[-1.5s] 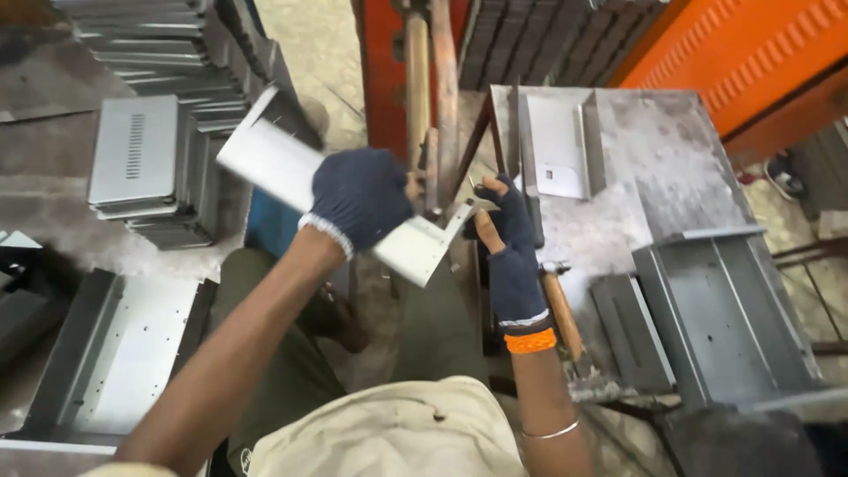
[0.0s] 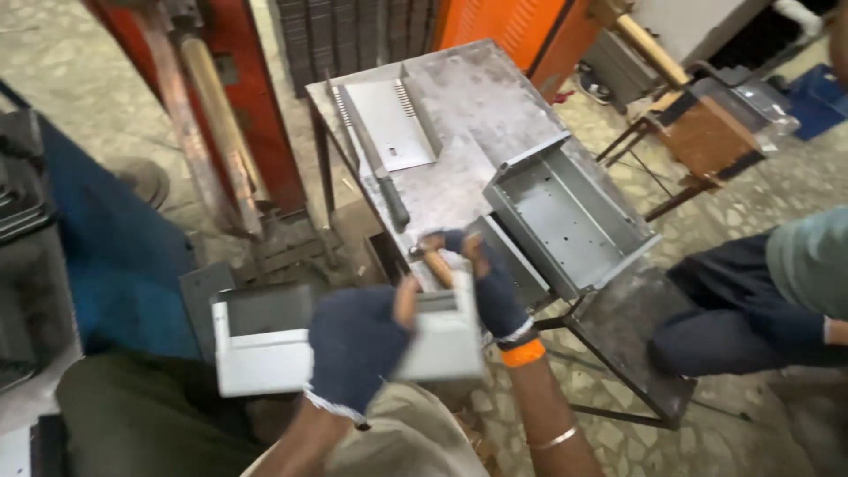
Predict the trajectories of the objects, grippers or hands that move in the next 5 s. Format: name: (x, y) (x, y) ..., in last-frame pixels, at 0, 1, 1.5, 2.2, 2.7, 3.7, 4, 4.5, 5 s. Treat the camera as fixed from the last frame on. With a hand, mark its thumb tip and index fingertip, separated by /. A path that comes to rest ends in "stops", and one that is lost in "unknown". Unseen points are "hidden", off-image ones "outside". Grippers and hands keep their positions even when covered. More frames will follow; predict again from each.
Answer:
grey metal enclosure with vented end: (347, 338) (506, 220) stops
grey folded metal chassis: outside outside outside outside outside (285, 176) (198, 199) (294, 207) (253, 182)
small vented metal panel: outside outside outside outside outside (182, 299) (226, 303) (281, 278) (251, 262)
left hand: (405, 279)/(394, 313) (303, 276)/(289, 279) outside outside outside (129, 334)/(203, 282) (167, 309)/(218, 297) (215, 267)/(249, 267) (297, 308)/(193, 248)
right hand: (473, 237)/(448, 243) (369, 258)/(377, 262) outside (36, 322)/(69, 261) (110, 272)/(161, 233) (369, 216)/(381, 191) (322, 245)/(314, 230) (341, 275)/(333, 262) (329, 256)/(327, 239)

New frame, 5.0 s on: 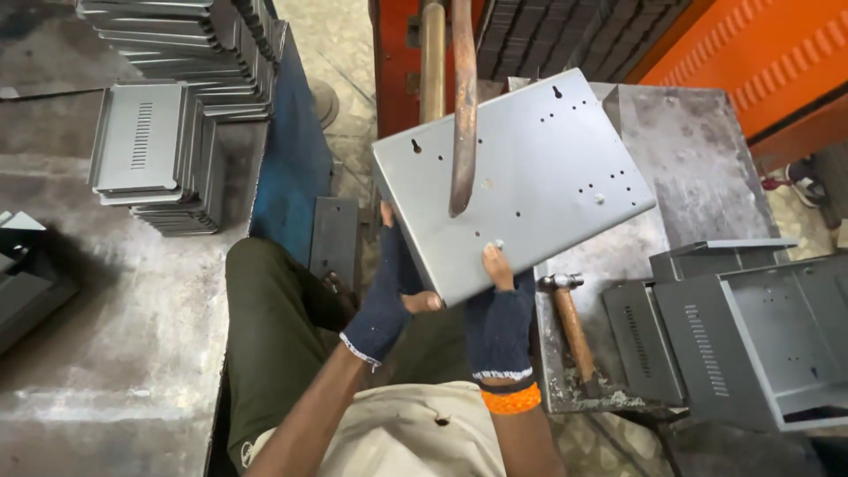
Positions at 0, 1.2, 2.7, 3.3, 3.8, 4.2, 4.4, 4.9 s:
grey folded metal chassis: (511, 186) (520, 136) (527, 157) (531, 129) (516, 138) (478, 131) (460, 126) (431, 124)
small vented metal panel: (398, 223) (415, 177) (489, 264) (519, 241) (504, 249) (456, 245) (451, 241) (405, 231)
left hand: (452, 300)/(385, 201) (456, 248)/(401, 146) (413, 206)/(432, 199) (469, 223)/(451, 169) (453, 228)/(412, 165) (404, 217)/(389, 173) (393, 221)/(378, 176) (346, 203)/(340, 171)
right hand: (492, 262)/(491, 243) (507, 208)/(502, 192) (577, 239)/(563, 221) (603, 186)/(592, 175) (579, 191)/(574, 181) (541, 185)/(533, 176) (519, 175)/(522, 161) (487, 188)/(475, 163)

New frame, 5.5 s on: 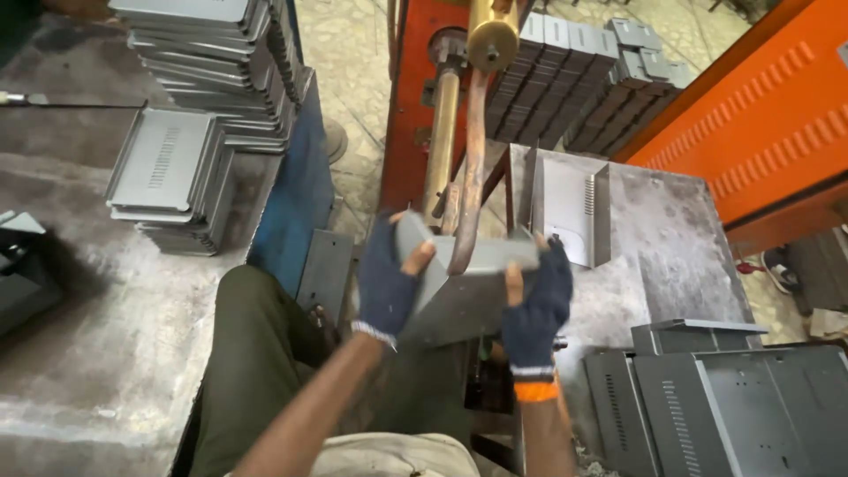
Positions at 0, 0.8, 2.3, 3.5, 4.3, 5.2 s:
grey folded metal chassis: (466, 278) (539, 257) (539, 247) (496, 361) (495, 339) (375, 303)
small vented metal panel: (457, 315) (436, 265) (436, 263) (508, 310) (518, 291) (478, 324)
ball-peen hammer with wooden handle: (557, 381) (557, 381) (557, 381) (564, 415) (493, 442) (564, 371)
left hand: (435, 239)/(404, 212) (449, 276)/(439, 211) (401, 220)/(444, 208) (414, 302)/(420, 316) (430, 307)/(437, 334) (418, 267)/(398, 298)
right hand: (499, 263)/(527, 240) (497, 233)/(502, 236) (496, 226)/(506, 235) (566, 381)/(565, 378) (470, 428)/(485, 398) (542, 360)/(564, 336)

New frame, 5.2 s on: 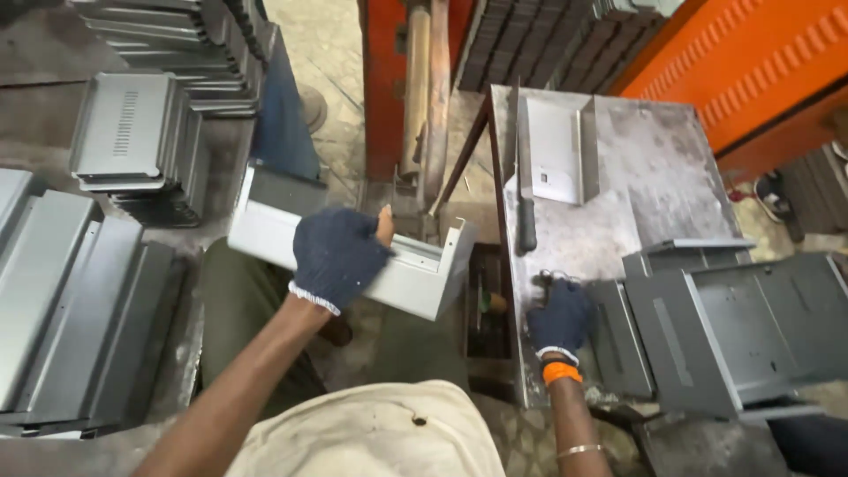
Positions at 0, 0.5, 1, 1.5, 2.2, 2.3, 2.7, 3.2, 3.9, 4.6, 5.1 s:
grey folded metal chassis: (351, 252) (329, 141) (324, 130) (330, 136) (342, 124) (348, 134) (337, 114) (347, 140) (348, 287) (369, 299) (380, 299)
small vented metal panel: (457, 265) (448, 210) hidden hidden hidden hidden hidden hidden (463, 304) (471, 278) (485, 281)
ball-peen hammer with wooden handle: (553, 311) (559, 330) (559, 330) (559, 330) (559, 330) (559, 330) (559, 330) (559, 330) (559, 330) (526, 380) (547, 327)
left hand: (391, 212)/(375, 246) (388, 151)/(371, 156) (387, 147)/(373, 148) (394, 151)/(374, 154) (399, 147)/(384, 135) (402, 147)/(387, 137) (409, 147)/(395, 146) (408, 140)/(393, 142) (402, 250)/(384, 277) (411, 243)/(377, 271) (427, 250)/(392, 276)
right hand: (531, 302)/(552, 277) (424, 218)/(449, 158) (420, 215)/(449, 161) (431, 215)/(451, 162) (446, 201)/(457, 164) (464, 188)/(459, 162) (505, 159)/(439, 160) (493, 182)/(442, 176) (525, 279)/(538, 273) (523, 382)/(527, 344) (541, 341)/(554, 310)

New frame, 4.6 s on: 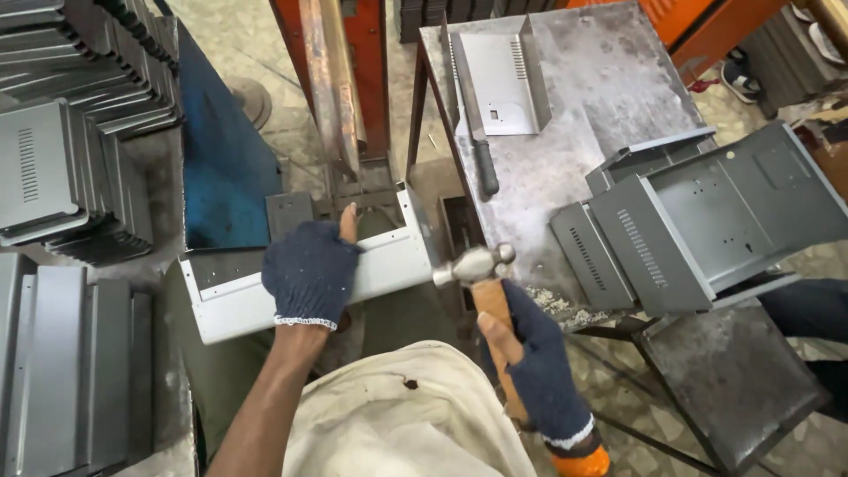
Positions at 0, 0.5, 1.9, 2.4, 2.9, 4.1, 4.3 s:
grey folded metal chassis: (311, 276) (321, 274) (799, 197) (647, 158) stops
small vented metal panel: (421, 232) (435, 232) (692, 193) hidden hidden hidden hidden
small vented metal panel: (29, 166) (29, 166) (29, 166) (29, 166) (29, 166) (53, 146) (88, 117)
ball-peen hammer with wooden handle: (494, 318) (516, 264) (505, 245) stops
grey folded metal chassis: hidden hidden hidden outside outside (109, 77) (109, 65)
left hand: (350, 211)/(326, 248) (367, 213)/(341, 249) (551, 285)/(556, 271) outside outside (99, 142)/(90, 139) (57, 109)/(51, 106)
right hand: (489, 320)/(487, 283) (510, 279)/(518, 245) (742, 190)/(724, 213) (248, 269)/(243, 252) (130, 275)/(121, 259) (215, 164)/(255, 132) (212, 157)/(257, 125)

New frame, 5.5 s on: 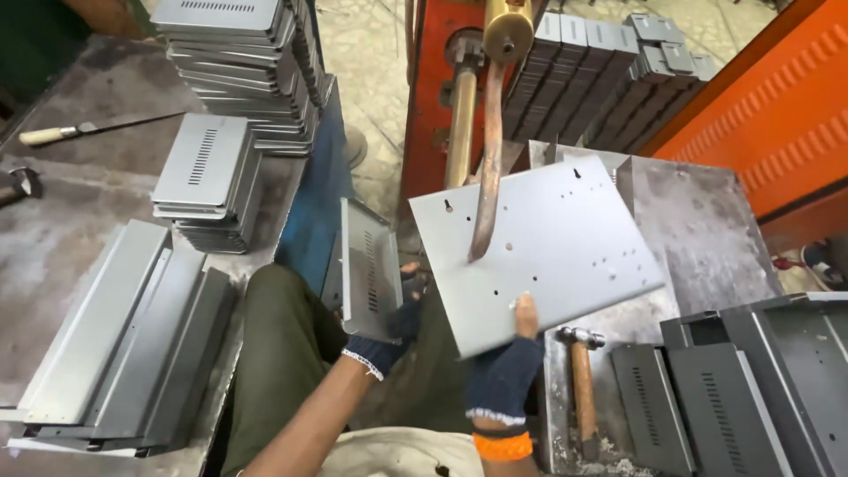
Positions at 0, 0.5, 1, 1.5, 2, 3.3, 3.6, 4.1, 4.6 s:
small vented metal panel: (370, 272) (425, 272) (421, 261) (436, 205) (439, 205) (499, 306) (499, 300) (506, 304) (525, 289)
grey folded metal chassis: (537, 252) (538, 253) (532, 252) (540, 185) (539, 176) (541, 220) (542, 211) (549, 205) (549, 187)
left hand: (415, 295)/(397, 263) (411, 262)/(433, 283) (428, 274)/(425, 255) (469, 276)/(426, 200) (466, 278)/(421, 191) (433, 236)/(455, 218) (437, 234)/(458, 223) (443, 237)/(462, 236) (487, 269)/(475, 217)
right hand: (525, 307)/(515, 287) (501, 325)/(490, 306) (503, 317)/(498, 298) (511, 214)/(525, 223) (513, 227)/(522, 220) (578, 263)/(570, 259) (596, 256)/(575, 257) (585, 272)/(589, 260) (604, 230)/(597, 228)

